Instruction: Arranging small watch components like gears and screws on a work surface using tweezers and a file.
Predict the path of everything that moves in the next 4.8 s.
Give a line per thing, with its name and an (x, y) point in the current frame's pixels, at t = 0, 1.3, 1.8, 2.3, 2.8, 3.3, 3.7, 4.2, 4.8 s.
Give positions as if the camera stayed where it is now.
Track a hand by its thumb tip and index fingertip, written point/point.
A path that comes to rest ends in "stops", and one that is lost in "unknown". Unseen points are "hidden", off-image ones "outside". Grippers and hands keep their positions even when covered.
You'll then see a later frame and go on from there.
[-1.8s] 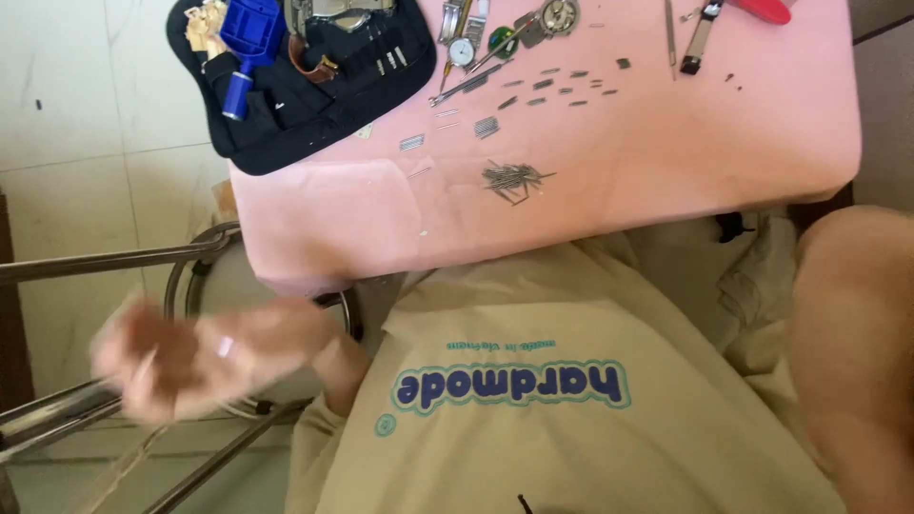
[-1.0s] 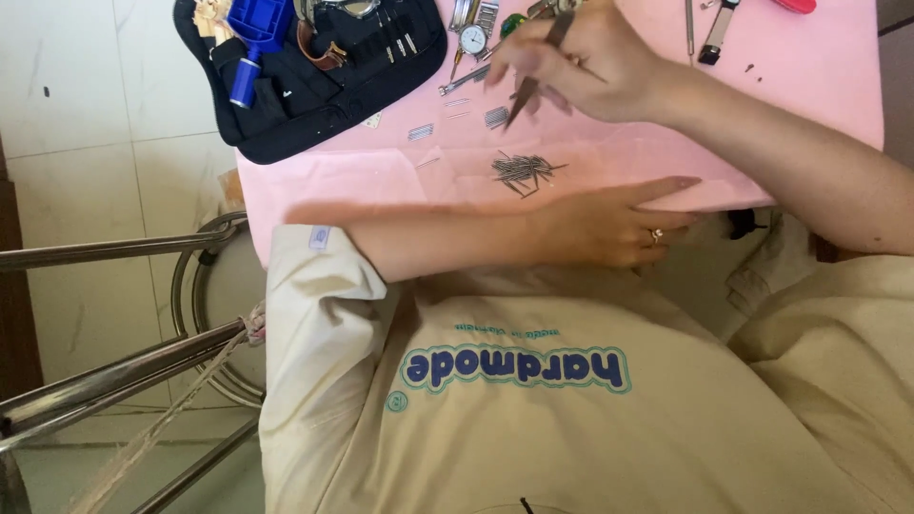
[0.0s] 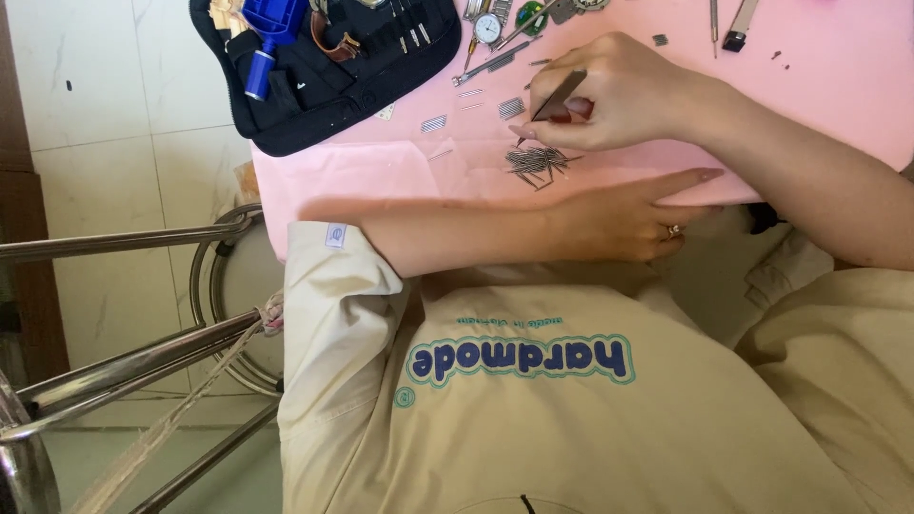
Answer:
metal tweezers: (553, 103) (547, 90) (499, 127) (521, 106) (533, 106) (572, 61) (594, 45) (666, 33) (644, 51)
left hand: (650, 234)/(663, 232) (304, 495)/(283, 448) unknown
right hand: (531, 124)/(535, 115) (514, 125)/(528, 115) (481, 161)/(502, 149) (500, 144)/(519, 139) (521, 135)/(523, 132) (551, 102)/(553, 99) (582, 85)/(586, 79) (607, 67)/(610, 53) (593, 78)/(601, 75)

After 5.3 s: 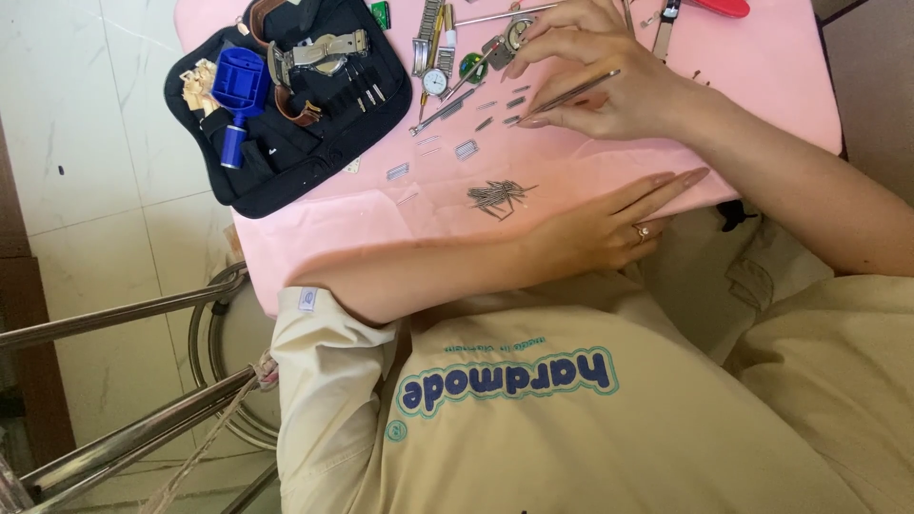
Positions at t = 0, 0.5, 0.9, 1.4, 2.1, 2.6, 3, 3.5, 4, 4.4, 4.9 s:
metal tweezers: (571, 94) (580, 86) (589, 81) (597, 74) (600, 70) (604, 67) (611, 62) (605, 70) (605, 69) (616, 53) (608, 43)
right hand: (536, 121)/(532, 119) (544, 119)/(537, 102) (548, 120)/(558, 114) (556, 114)/(535, 64) (563, 113)/(540, 61) (563, 111)/(545, 59) (570, 105)/(573, 90) (563, 110)/(565, 89) (563, 108)/(573, 97) (575, 98)/(575, 80) (568, 80)/(571, 70)

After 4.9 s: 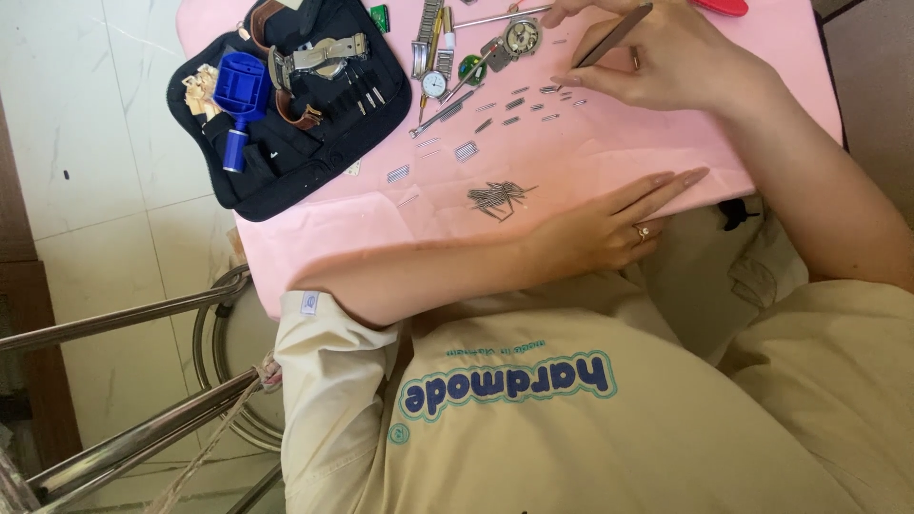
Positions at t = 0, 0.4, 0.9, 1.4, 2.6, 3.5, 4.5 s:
metal tweezers: (610, 41) (608, 43) (607, 43) (613, 39) (532, 143) (599, 76) (631, 79)
right hand: (569, 79)/(573, 68) (573, 82)/(569, 71) (571, 83)/(571, 71) (571, 82)/(577, 69) (513, 172)/(485, 146) (567, 111)/(547, 74) (589, 116)/(597, 106)

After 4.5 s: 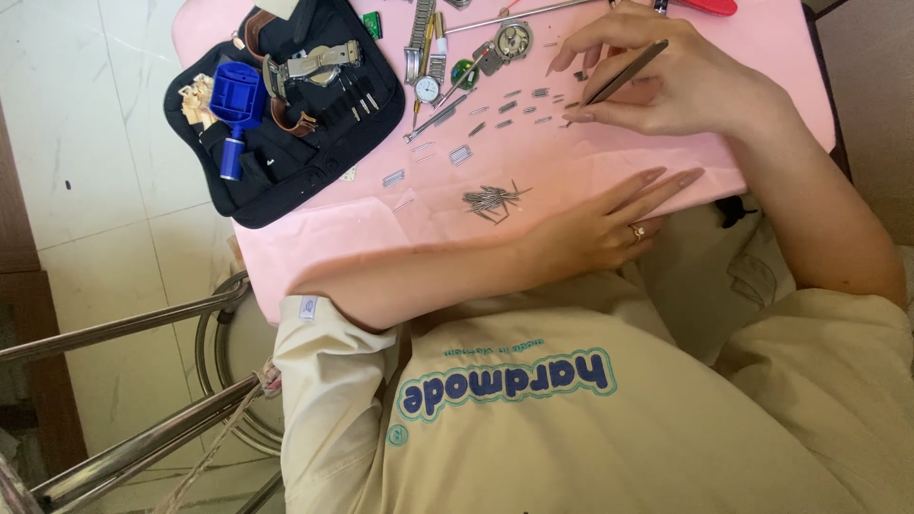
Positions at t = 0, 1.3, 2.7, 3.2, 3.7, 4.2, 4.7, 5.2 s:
metal tweezers: (621, 77) (644, 44) (633, 61) (640, 58) (631, 66) (623, 66) (621, 66) (626, 60)
right hand: (581, 115)/(588, 105) (606, 84)/(600, 67) (589, 101)/(580, 70) (598, 99)/(593, 85) (589, 104)/(580, 70) (580, 97)/(574, 83) (578, 97)/(573, 85) (580, 94)/(576, 78)

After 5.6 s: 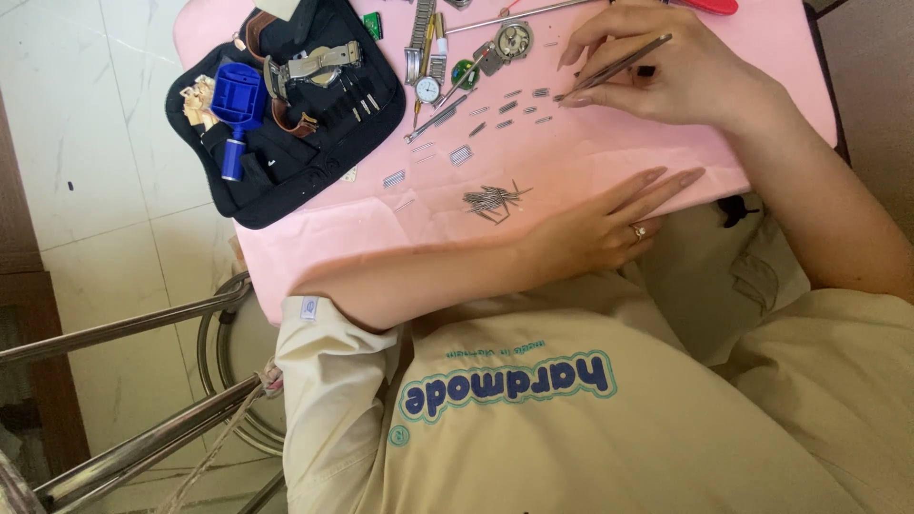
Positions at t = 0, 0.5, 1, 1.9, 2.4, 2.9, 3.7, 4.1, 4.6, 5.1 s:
metal tweezers: (621, 64) (633, 50) (627, 59) (629, 54) (626, 61) (623, 62) (576, 72) (574, 71) (573, 73) (612, 49)
left hand: (615, 241)/(653, 220) (615, 238)/(651, 219) (615, 239)/(654, 218) (605, 243)/(644, 222) (540, 260)/(578, 237) (566, 251)/(597, 223) stops
right hand: (581, 98)/(574, 84) (591, 81)/(583, 71) (586, 91)/(577, 70) (592, 83)/(581, 72) (580, 94)/(575, 81) (578, 96)/(575, 80) (542, 101)/(543, 92) (541, 102)/(543, 93) (543, 102)/(542, 95) (572, 86)/(563, 71)

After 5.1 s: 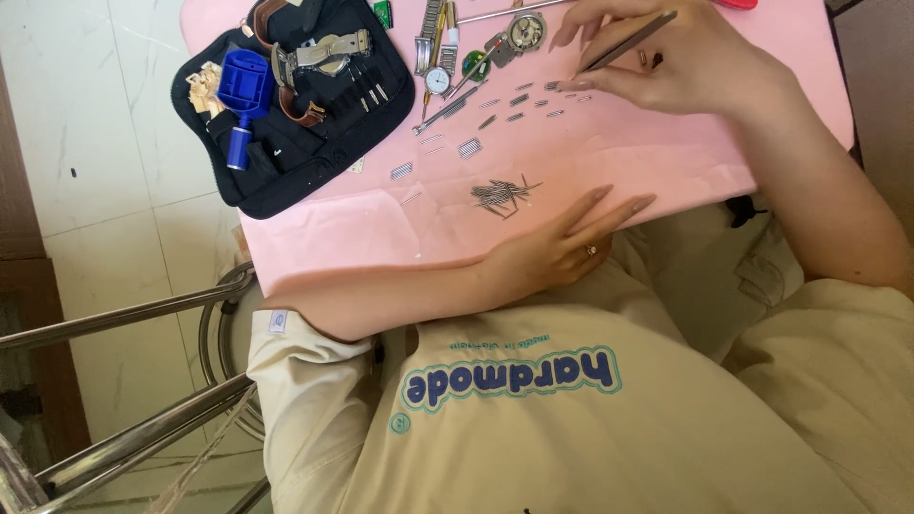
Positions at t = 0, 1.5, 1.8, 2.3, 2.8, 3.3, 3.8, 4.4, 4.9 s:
metal tweezers: (626, 46) (628, 40) (626, 43) (627, 41) (625, 43) (598, 79) (562, 129) (568, 123) (572, 89)
left hand: (570, 246)/(605, 224) (569, 244)/(603, 222) (572, 245)/(604, 221) (572, 244)/(602, 221) (579, 240)/(630, 220) (588, 252)/(633, 222) (576, 245)/(615, 220) stops
right hand: (583, 83)/(575, 68) (595, 85)/(592, 73) (596, 87)/(585, 72) (594, 85)/(588, 73) (589, 85)/(581, 72) (561, 119)/(558, 110) (544, 163)/(533, 161) (549, 162)/(539, 158) (538, 120)/(535, 120)

